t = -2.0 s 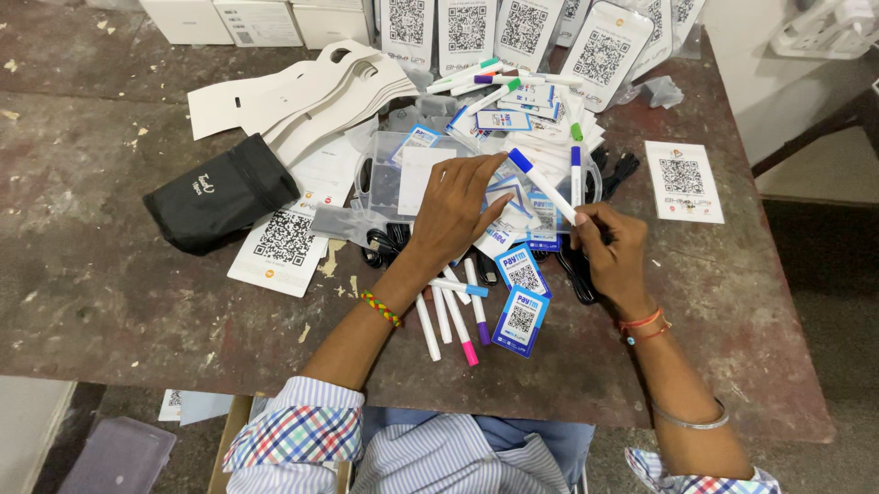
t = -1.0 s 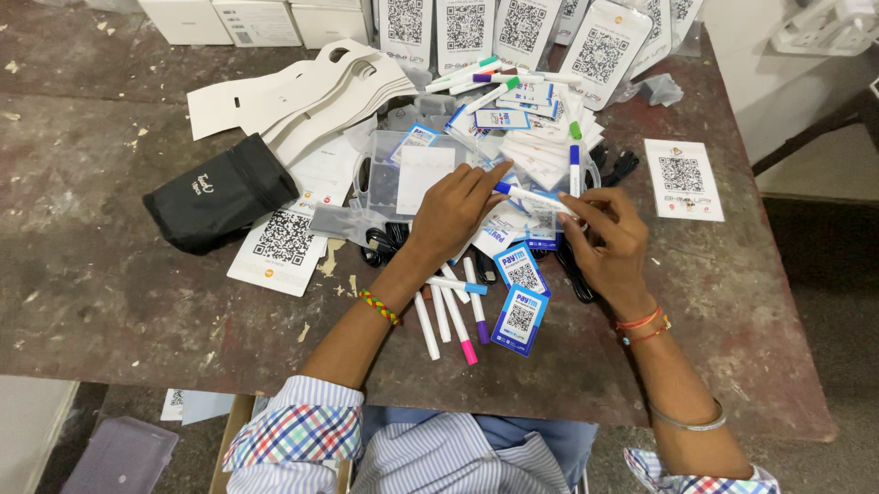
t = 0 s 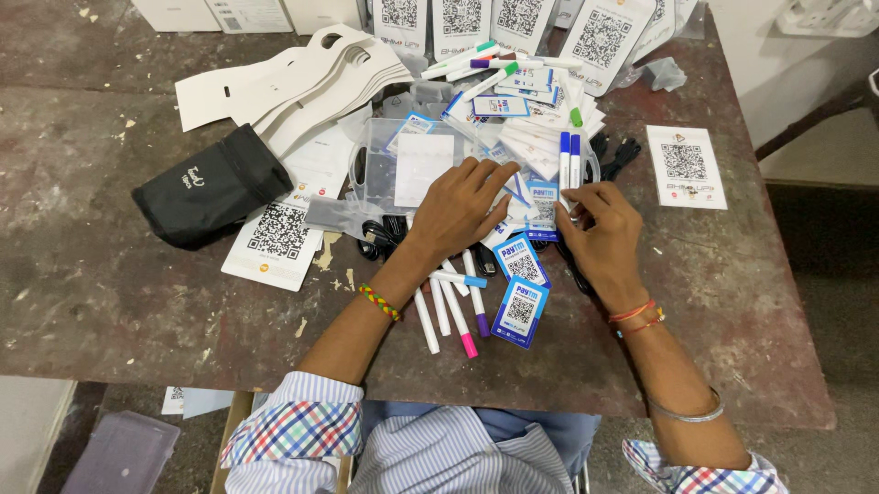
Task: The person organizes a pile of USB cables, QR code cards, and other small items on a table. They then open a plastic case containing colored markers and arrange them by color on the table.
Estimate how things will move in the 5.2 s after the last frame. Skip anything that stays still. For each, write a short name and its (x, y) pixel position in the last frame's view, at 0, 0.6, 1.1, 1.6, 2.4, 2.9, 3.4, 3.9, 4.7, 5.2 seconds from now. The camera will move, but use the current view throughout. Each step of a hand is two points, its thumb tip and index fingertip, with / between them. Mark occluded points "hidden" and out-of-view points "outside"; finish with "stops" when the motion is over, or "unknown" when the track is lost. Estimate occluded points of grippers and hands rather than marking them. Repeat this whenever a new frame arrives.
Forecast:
white marker with light blue cap: (457, 279) (457, 279) (457, 279) (455, 280) (550, 207) (565, 189) (589, 178) (562, 184) (556, 185) (555, 186)
left hand: (507, 201)/(514, 164) (506, 202)/(513, 171) (504, 202)/(506, 184) (504, 202)/(505, 186) (511, 222)/(498, 208) (527, 231)/(517, 220) (523, 239)/(509, 227) (516, 234)/(514, 230) stops
right hand: (557, 207)/(566, 192) (569, 205)/(565, 180) (561, 207)/(560, 186) (486, 299)/(485, 281) (577, 201)/(577, 187) (581, 192)/(601, 160) (586, 185)/(613, 140) (564, 190)/(576, 163) (552, 199)/(555, 181) (559, 201)/(556, 179)

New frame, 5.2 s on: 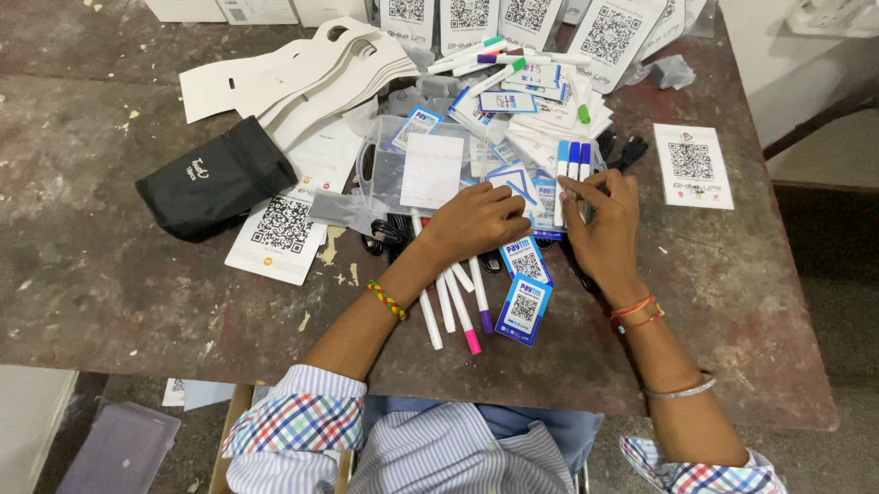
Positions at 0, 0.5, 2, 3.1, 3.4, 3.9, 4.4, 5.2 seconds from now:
white marker with purple cap: (479, 291) (479, 291) (557, 218) (563, 189) (556, 185) (545, 186) stops
left hand: (518, 232)/(518, 228) (524, 235)/(508, 229) (527, 237)/(517, 217) (528, 237)/(532, 219) (525, 236)/(539, 219) stops
right hand: (564, 200)/(561, 177) (560, 206)/(558, 182) (586, 189)/(587, 182) (583, 167)/(587, 145) (573, 166)/(578, 143) (553, 179)/(554, 158) (546, 190)/(548, 175) (552, 206)/(549, 177)

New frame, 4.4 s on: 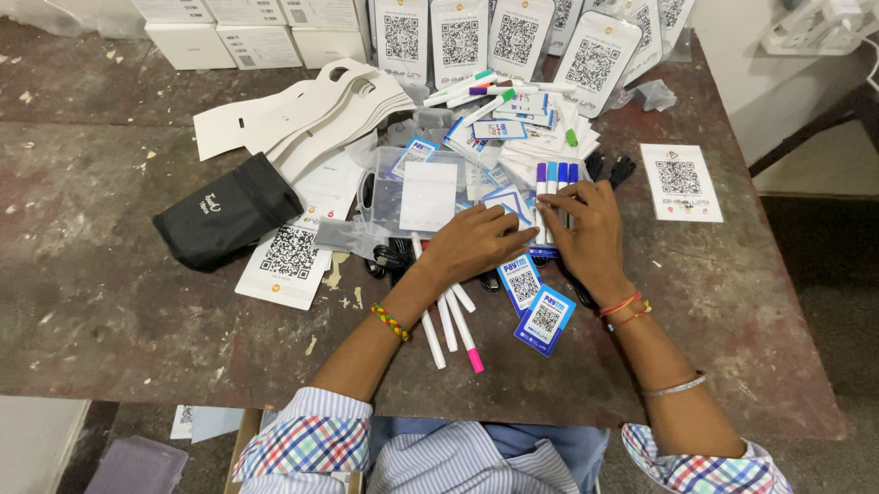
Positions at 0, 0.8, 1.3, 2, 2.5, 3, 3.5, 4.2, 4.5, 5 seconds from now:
white marker with red cap: (456, 287) (456, 287) (456, 287) (456, 287) (456, 287) (461, 289) (558, 198) (515, 210) (525, 199) (523, 206)
left hand: (523, 251)/(532, 232) (522, 251)/(537, 234) (527, 252)/(521, 235) (525, 252)/(509, 244) (514, 222)/(507, 218) (504, 207)/(502, 195) (510, 221)/(501, 216) (500, 206)/(497, 191) (510, 222)/(513, 202) (511, 233)/(517, 217)
right hand: (542, 209)/(542, 196) (548, 225)/(544, 198) (542, 243)/(541, 198) (537, 244)/(539, 197) (536, 237)/(545, 217) (473, 313)/(482, 295) (591, 187)/(581, 199) (543, 239)/(540, 223) (536, 229)/(538, 190) (529, 233)/(529, 208)

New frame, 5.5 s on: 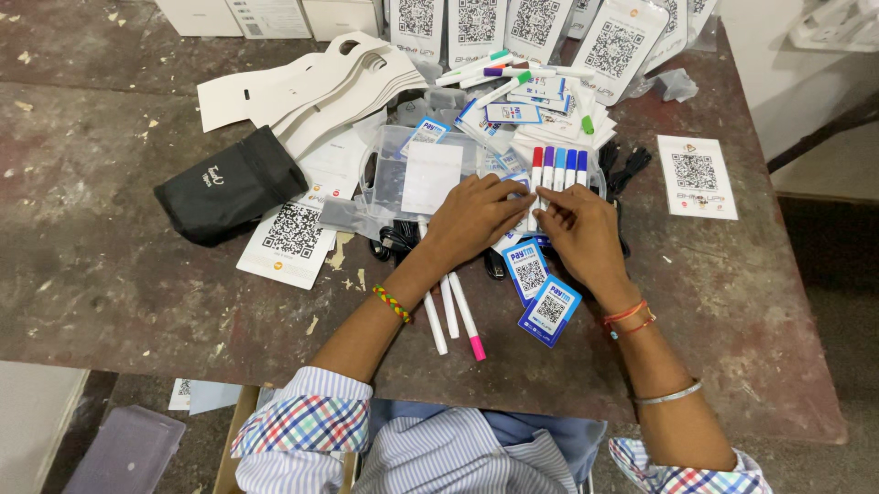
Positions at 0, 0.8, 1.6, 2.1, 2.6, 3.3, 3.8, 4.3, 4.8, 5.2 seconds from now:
white marker with pink cap: (467, 316) (467, 316) (467, 316) (467, 316) (467, 316) (467, 316) (467, 316) (486, 314) (536, 263) (561, 187)
left hand: (523, 218)/(530, 200) (522, 218)/(530, 203) (518, 221)/(527, 200) (517, 223)/(530, 202) (517, 226)/(528, 204) (519, 222)/(528, 202) (511, 196)/(519, 179) (503, 184)/(505, 166) (501, 171)/(502, 166) (515, 192)/(517, 173)
right hand: (538, 214)/(538, 189) (538, 216)/(538, 187) (535, 217)/(537, 183) (536, 215)/(537, 182) (538, 216)/(539, 187) (540, 218)/(539, 190) (465, 324)/(474, 303) (476, 324)/(476, 297) (542, 274)/(527, 207) (573, 186)/(581, 182)

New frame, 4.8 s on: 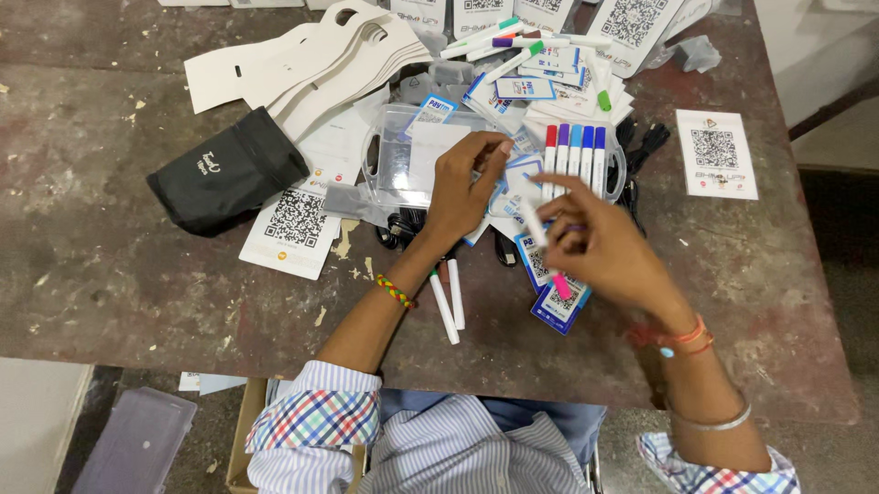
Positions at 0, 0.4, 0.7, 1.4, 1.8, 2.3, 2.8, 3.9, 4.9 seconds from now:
white marker with pink cap: (544, 247) (569, 165) (543, 172) (550, 158) (546, 169) (541, 171) stops
left hand: (506, 150)/(507, 144) (521, 173)/(523, 152) (506, 155)/(511, 131) (532, 192)/(543, 147) (530, 193)/(543, 168) (531, 186)/(534, 172) (529, 186)/(533, 171) (527, 189)/(530, 175) (526, 193)/(533, 178)
right hand: (550, 259)/(534, 189) (583, 164)/(591, 160) (561, 190)/(563, 175) (549, 190)/(558, 172) (544, 193)/(555, 174) (538, 198)/(544, 187) (544, 198)/(546, 184) (536, 226)/(539, 196) (533, 220)/(542, 195)

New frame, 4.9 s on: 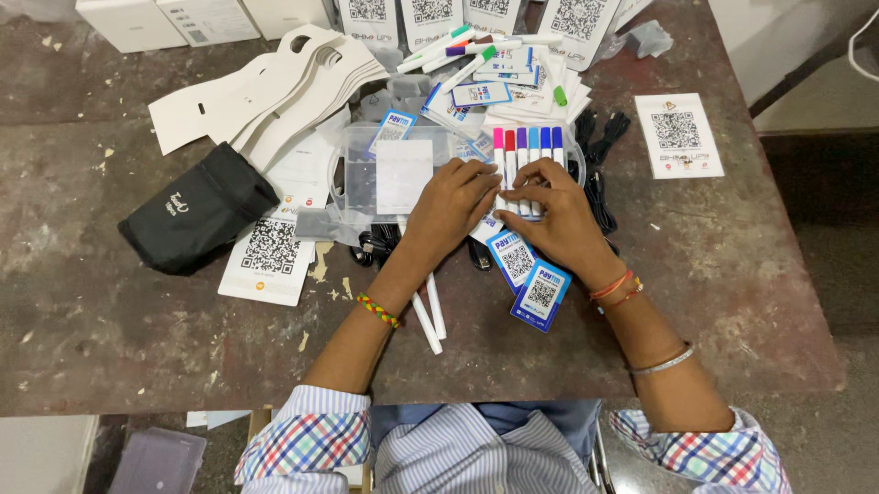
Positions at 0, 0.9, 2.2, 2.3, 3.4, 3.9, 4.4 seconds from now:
white marker with black cap: (434, 299) (438, 295) (504, 177) (501, 176) (488, 173) (493, 166) (486, 171)
left hand: (492, 194)/(497, 178) (480, 180)/(482, 158) (494, 187)/(496, 157) (493, 187)/(495, 156) (482, 180)/(478, 148) (480, 181)/(480, 161) (485, 185)/(483, 170)
right hand: (501, 220)/(506, 195) (441, 328)/(435, 296) (503, 192)/(512, 180) (502, 191)/(507, 182) (503, 196)/(506, 173) (491, 215)/(491, 187) (487, 221)/(488, 191)

